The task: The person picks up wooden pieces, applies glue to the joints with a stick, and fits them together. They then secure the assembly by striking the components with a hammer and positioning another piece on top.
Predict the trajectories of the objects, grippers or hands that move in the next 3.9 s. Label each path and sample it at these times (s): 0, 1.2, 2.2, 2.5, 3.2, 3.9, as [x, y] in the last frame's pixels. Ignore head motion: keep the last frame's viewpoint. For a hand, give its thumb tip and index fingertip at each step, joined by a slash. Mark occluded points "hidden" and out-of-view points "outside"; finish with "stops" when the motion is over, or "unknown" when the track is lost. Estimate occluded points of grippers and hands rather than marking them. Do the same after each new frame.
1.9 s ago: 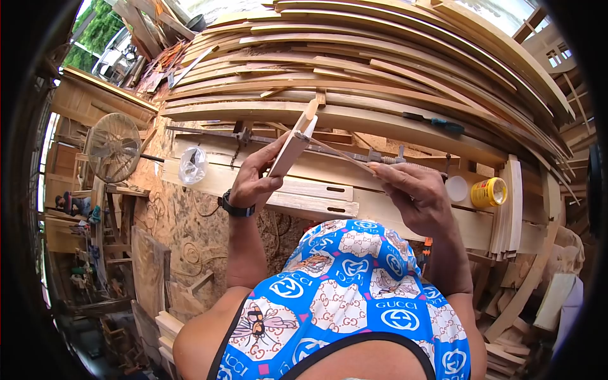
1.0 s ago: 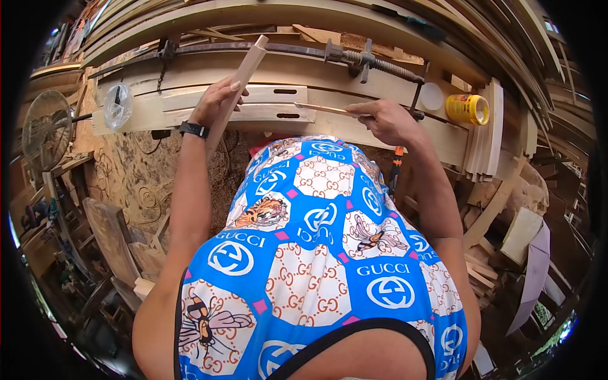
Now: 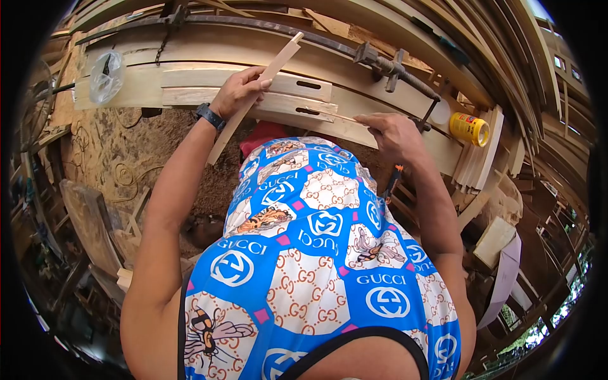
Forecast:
flat wooden rail with tenons: [253, 93] [267, 99] [243, 94] [240, 94] [240, 96] [261, 97]
thin wooden glue stick: [347, 118] [323, 113] [490, 144] [488, 144] [450, 155] [346, 149]
left hand: [268, 78]/[274, 72] [281, 79]/[273, 69] [252, 75]/[253, 71] [247, 73]/[248, 71] [250, 74]/[249, 71] [274, 76]/[272, 71]
right hand: [371, 126]/[357, 117] [342, 131]/[346, 133] [502, 151]/[499, 154] [497, 154]/[495, 148] [451, 166]/[451, 158] [350, 144]/[335, 141]

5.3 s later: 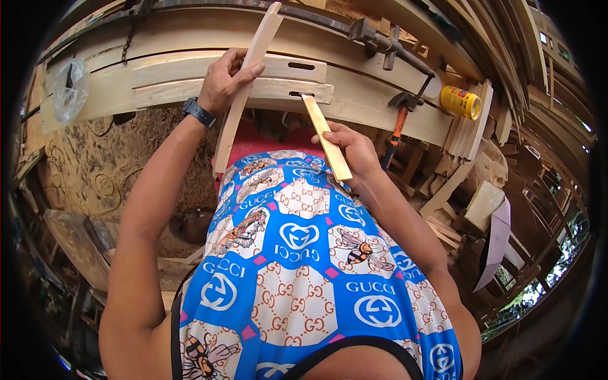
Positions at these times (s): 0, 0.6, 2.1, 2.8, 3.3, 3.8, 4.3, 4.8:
flat wooden rail with tenons: [243, 87] [247, 86] [257, 89] [257, 86] [256, 87] [256, 89] [259, 89] [243, 89]
thin wooden glue stick: [326, 136] [351, 88] [330, 70] [348, 113] [340, 107] [353, 89] [360, 87] [458, 89]
left hand: [260, 65]/[254, 56] [262, 67]/[256, 58] [277, 68]/[262, 58] [272, 70]/[258, 56] [273, 69]/[259, 59] [274, 69]/[259, 58] [275, 71]/[261, 56] [255, 72]/[251, 61]
right hand: [326, 131]/[317, 123] [382, 100]/[366, 82] [355, 73]/[363, 79] [350, 107]/[345, 114] [341, 96]/[331, 103] [352, 78]/[349, 82] [357, 76]/[354, 79] [475, 102]/[469, 84]

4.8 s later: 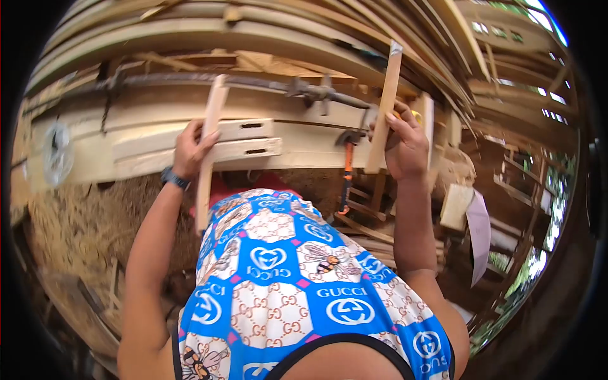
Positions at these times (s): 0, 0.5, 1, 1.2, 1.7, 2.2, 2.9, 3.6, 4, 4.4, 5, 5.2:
flat wooden rail with tenons: [208, 147] [200, 150] [104, 245] [113, 177] [164, 152] [211, 137] [156, 143] [170, 96] [165, 140] [177, 164] [184, 175] [182, 171]
thin wooden glue stick: [385, 106] [413, 135] [389, 144] [385, 126] stops
orange-handled claw hammer: [348, 166] [348, 166] [348, 166] [313, 168] [329, 161] [333, 184] [313, 175] [319, 181] [321, 179] [312, 168] [299, 148] [243, 113]
left hand: [216, 131]/[211, 123] [165, 125]/[174, 120] [88, 113]/[116, 92] [88, 95]/[114, 69] [136, 65]/[154, 53] [199, 46]/[203, 34] [158, 50]/[150, 42] [160, 53]/[149, 45] [153, 61]/[159, 52] [195, 66]/[196, 60] [201, 76]/[197, 66] [203, 78]/[198, 70]
right hand: [393, 110]/[386, 97] [412, 145]/[416, 137] [374, 142]/[381, 134] [313, 175]/[328, 160] [325, 168]/[330, 165] [325, 196]/[324, 192] [315, 185]/[315, 180] [317, 193]/[317, 187] [317, 190]/[316, 185] [314, 180]/[313, 174] [297, 82]/[303, 53] [288, 87]/[286, 72]

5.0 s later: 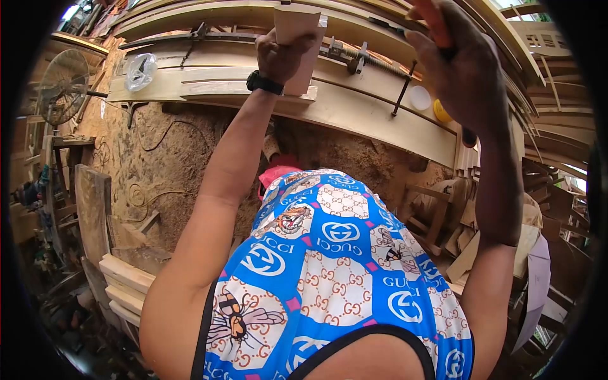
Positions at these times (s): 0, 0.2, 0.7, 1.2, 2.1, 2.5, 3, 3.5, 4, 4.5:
flat wooden rail with tenons: [301, 52] [295, 60] [294, 51] [297, 53] [311, 54] [322, 34] [322, 34] [322, 34] [322, 34] [359, 42]
curved wooden leg with mortises: [237, 74] [237, 74] [237, 74] [237, 74] [237, 74] [261, 73] [263, 76] [262, 73] [237, 36] [220, 45]
orange-handled claw hammer: [435, 24] [367, 36] [355, 35] [352, 30] [354, 47] [398, 109] [388, 145] [382, 123] [388, 125] [388, 125]
left hand: [311, 35]/[308, 26] [311, 38]/[308, 31] [297, 42]/[299, 39] [306, 46]/[300, 42] [301, 47]/[301, 46] [263, 74]/[256, 67] [271, 82]/[265, 69] [270, 73]/[260, 65] [247, 32]/[232, 39] [222, 31]/[233, 28]
right hand: [414, 28]/[419, 6] [398, 52]/[397, 38] [391, 57]/[389, 44] [394, 47]/[383, 31] [393, 66]/[385, 55] [393, 130]/[396, 128] [380, 163]/[387, 161] [385, 133]/[391, 124] [334, 96]/[353, 66] [324, 63]/[330, 50]

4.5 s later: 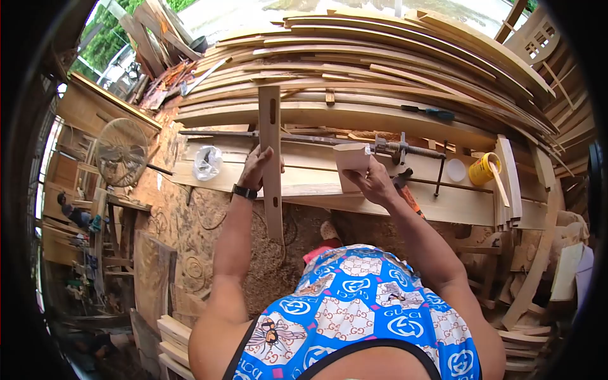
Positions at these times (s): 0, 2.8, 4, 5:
flat wooden rail with tenons: [351, 164] [362, 171] [339, 204] [342, 196]
curved wooden leg with mortises: [304, 190] [329, 202] [301, 224] [303, 222]
curved wooden leg with mortises: [272, 161] [290, 137] [263, 165] [268, 166]
orange-handled claw hammer: [409, 198] [409, 198] [404, 207] [372, 104]
left hand: [271, 149]/[278, 141] [281, 137]/[297, 108] [276, 148]/[282, 134] [277, 150]/[281, 138]
right hand: [345, 168]/[349, 155] [284, 49]/[285, 56] [400, 205]/[407, 195] [380, 106]/[368, 83]

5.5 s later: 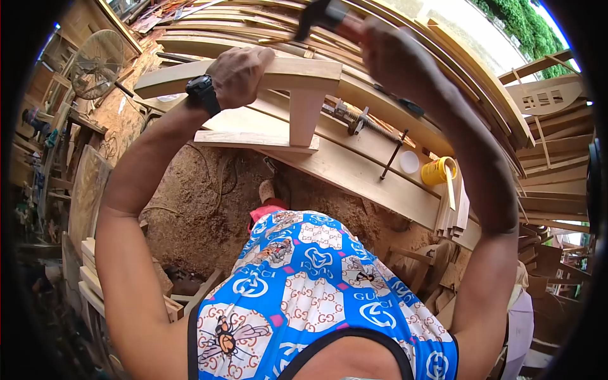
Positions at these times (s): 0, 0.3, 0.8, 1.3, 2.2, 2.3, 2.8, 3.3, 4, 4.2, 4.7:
flat wooden rail with tenons: [305, 116] [307, 116] [311, 117] [318, 142] [273, 85] [276, 77] [291, 86] [289, 83] [280, 22] [278, 53] [281, 87]
curved wooden leg with mortises: [257, 140] [258, 140] [263, 142] [280, 142] [209, 111] [208, 99] [227, 101] [225, 98] [314, 96] [316, 122] [311, 139]
curved wooden leg with mortises: [239, 74] [241, 73] [245, 73] [261, 116] [267, 158] [276, 149] [309, 151] [307, 147] [191, 70] [195, 91] [219, 105]
orange-handled claw hammer: [356, 30] [359, 42] [377, 58] [371, 172] [367, 181] [367, 182] stops
left hand: [252, 70]/[259, 63] [256, 68]/[264, 60] [258, 71]/[268, 59] [237, 148]/[259, 120] [298, 137]/[283, 124] [307, 129]/[291, 115] [326, 132]/[313, 122] [323, 129]/[309, 119] [197, 7]/[228, 26] [203, 37]/[223, 55] [239, 91]/[234, 88]
right hand: [371, 49]/[367, 41] [376, 54]/[366, 44] [394, 61]/[383, 49] [358, 171]/[364, 172] [359, 179]/[367, 169] [357, 180]/[365, 170] [360, 208]/[368, 200] [355, 201]/[364, 193] [307, 138]/[323, 130] [305, 135]/[311, 131] [293, 147]/[312, 146]

